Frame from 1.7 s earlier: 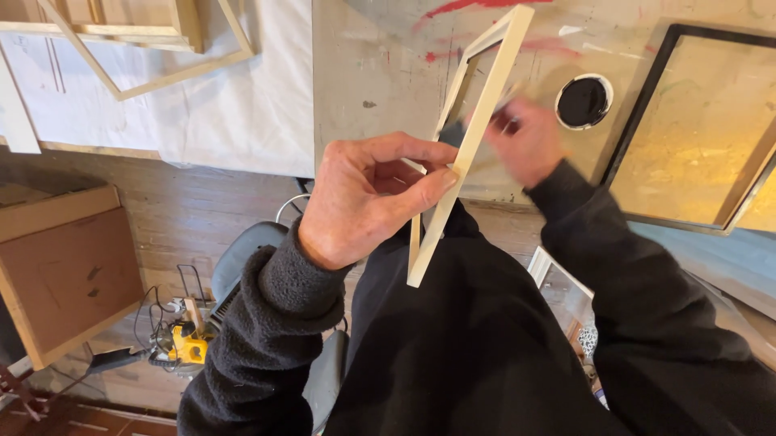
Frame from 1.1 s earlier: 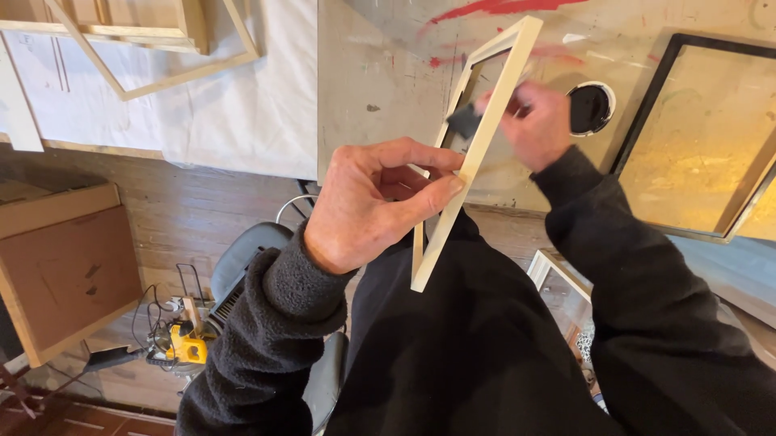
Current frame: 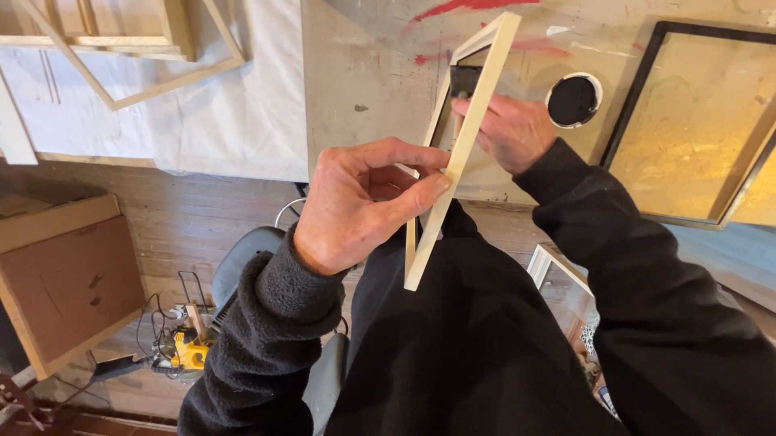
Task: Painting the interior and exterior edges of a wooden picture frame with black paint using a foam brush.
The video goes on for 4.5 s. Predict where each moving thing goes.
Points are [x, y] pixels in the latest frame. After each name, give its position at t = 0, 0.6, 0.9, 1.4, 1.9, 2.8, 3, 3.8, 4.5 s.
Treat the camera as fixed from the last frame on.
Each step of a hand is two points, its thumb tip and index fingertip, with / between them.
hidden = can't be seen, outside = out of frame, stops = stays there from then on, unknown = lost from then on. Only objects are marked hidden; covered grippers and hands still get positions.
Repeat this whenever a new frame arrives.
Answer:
light wooden picture frame: [458, 145] [457, 145] [458, 155] [460, 161] [459, 167] [469, 153] [456, 157] [458, 156] [461, 163]
foam brush with wooden handle: [462, 104] [450, 133] [477, 175] [483, 144] [664, 81] [665, 66] [721, 78] [600, 109] [627, 232]
left hand: [438, 186]/[445, 164] [437, 187]/[441, 164] [439, 192]/[444, 166] [442, 197]/[446, 170] [450, 201]/[455, 174] [418, 266]/[420, 256] [419, 267]/[420, 256] [430, 268]/[428, 256] [433, 268]/[435, 259]
right hand: [466, 127]/[457, 108] [461, 173]/[447, 151] [469, 190]/[466, 175] [464, 156]/[471, 148] [627, 71]/[672, 40] [585, 44]/outside [688, 80]/[693, 66] [590, 110]/[604, 107] [594, 242]/[587, 220]

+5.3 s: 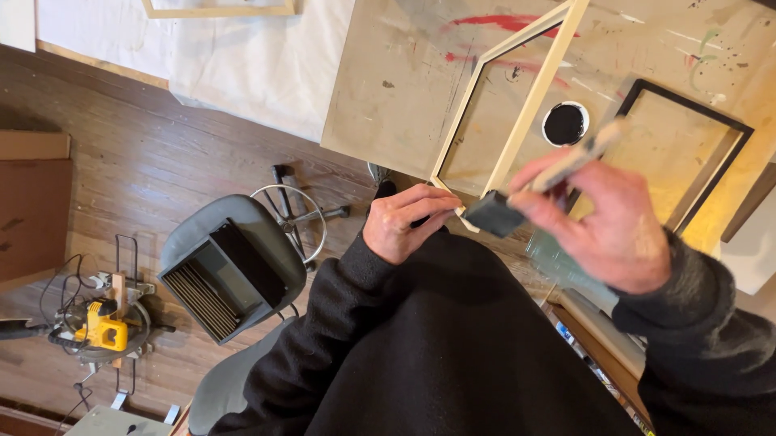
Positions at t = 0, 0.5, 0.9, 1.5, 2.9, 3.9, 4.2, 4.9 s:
foam brush with wooden handle: [546, 179] [556, 169] [545, 168] [580, 113] outside outside outside [537, 235]
left hand: [450, 214]/[455, 202] [450, 212]/[455, 200] [450, 213]/[454, 199] [450, 210]/[454, 198] [441, 204]/[447, 190] stops
right hand: [524, 200]/[523, 187] [523, 195]/[523, 180] [513, 198]/[514, 180] [546, 148]/[544, 140] outside outside outside [527, 211]/[528, 192]

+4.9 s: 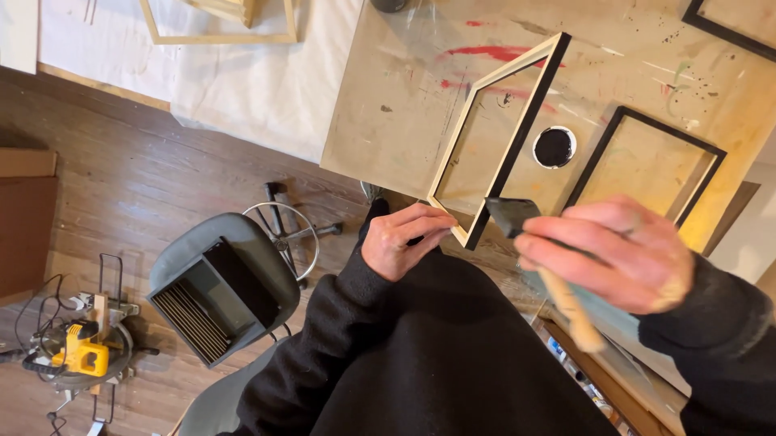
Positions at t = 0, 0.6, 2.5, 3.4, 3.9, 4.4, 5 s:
light wooden picture frame: [495, 142] [496, 146] [509, 129] [495, 153] stops
foam brush with wooden handle: [543, 269] [533, 331] hidden [583, 123] [578, 115] [631, 148] [613, 142]
left hand: [447, 231]/[451, 220] [447, 236]/[451, 223] [492, 177]/[506, 155] [510, 114]/[512, 103] [449, 259]/[456, 244] [455, 258]/[459, 249] [456, 257]/[460, 248]
right hand: [532, 245]/[535, 229] [524, 291]/[514, 282] unknown

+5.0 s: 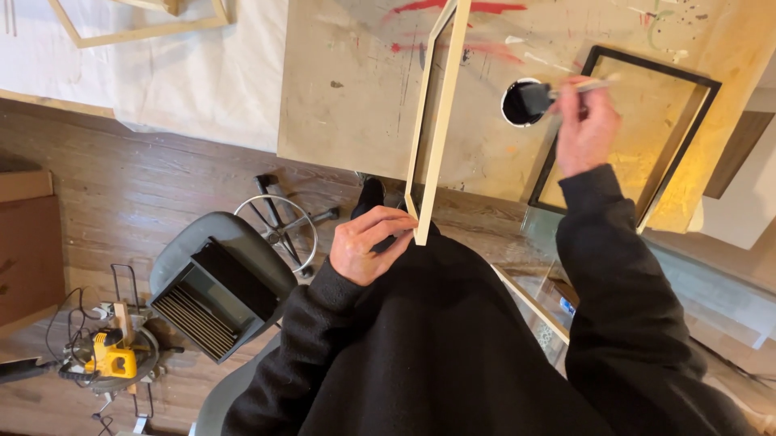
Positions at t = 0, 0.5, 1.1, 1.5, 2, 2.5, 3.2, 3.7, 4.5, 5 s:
foam brush with wooden handle: [566, 92] [573, 156] [466, 187] [465, 187] [458, 193] [468, 142] outside outside [490, 139] [506, 111]
right hand: [566, 90]/[566, 89] [581, 139]/[569, 144] [448, 204]/[450, 195] [447, 202]/[446, 194] [442, 207]/[442, 202] [455, 157]/[459, 154] outside outside [472, 139]/[484, 138] [495, 109]/[499, 109]

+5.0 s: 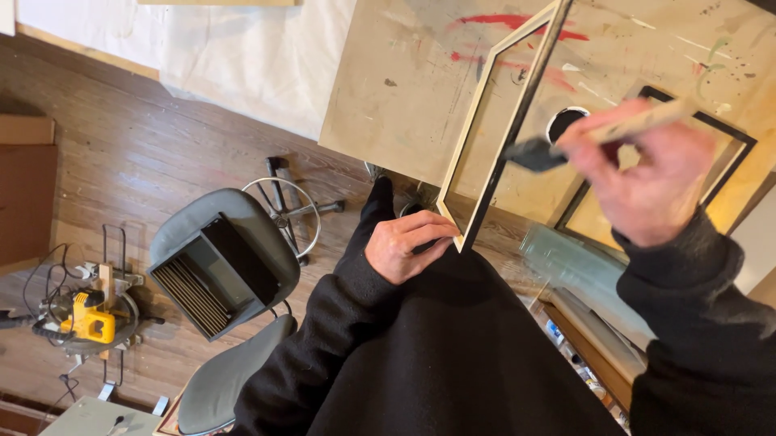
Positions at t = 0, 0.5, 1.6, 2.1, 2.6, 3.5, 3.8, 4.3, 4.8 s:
light wooden picture frame: [498, 125] [503, 122] [502, 125] [501, 125] [502, 125] [501, 126] [500, 130] [496, 138] [494, 141]
foam brush with wooden handle: [592, 137] [573, 163] outside outside outside [576, 151] [560, 233] [524, 316] [535, 319]
right hand: [581, 134]/[582, 134] [552, 170]/[559, 162] outside unknown

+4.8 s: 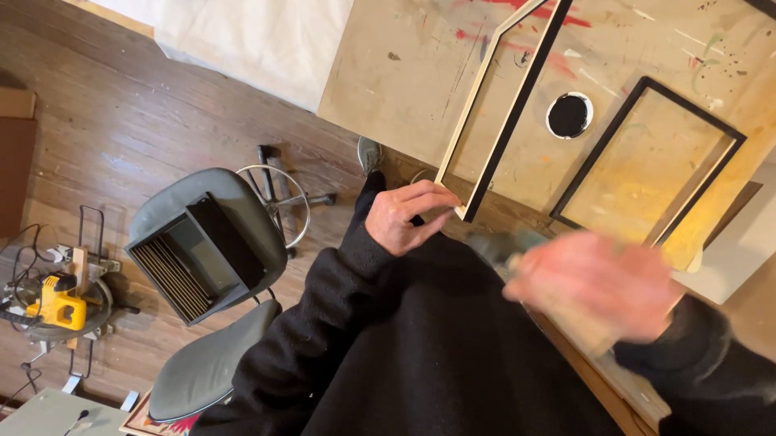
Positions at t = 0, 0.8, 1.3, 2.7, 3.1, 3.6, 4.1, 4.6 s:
light wooden picture frame: [500, 104] [509, 93] [510, 100] [580, 5] outside outside outside [557, 71]
foam brush with wooden handle: [533, 276] outside outside [726, 52] outside outside outside [621, 109]
left hand: [449, 212]/[455, 198] [452, 212]/[457, 199] [451, 214]/[460, 203] [597, 27]/outside outside [577, 130]/[607, 118] [547, 155]/[571, 136] [481, 216]/[496, 203]
right hand: [510, 292]/[514, 270] outside outside [559, 96]/[748, 48] [743, 7]/outside outside outside [617, 108]/[624, 109]

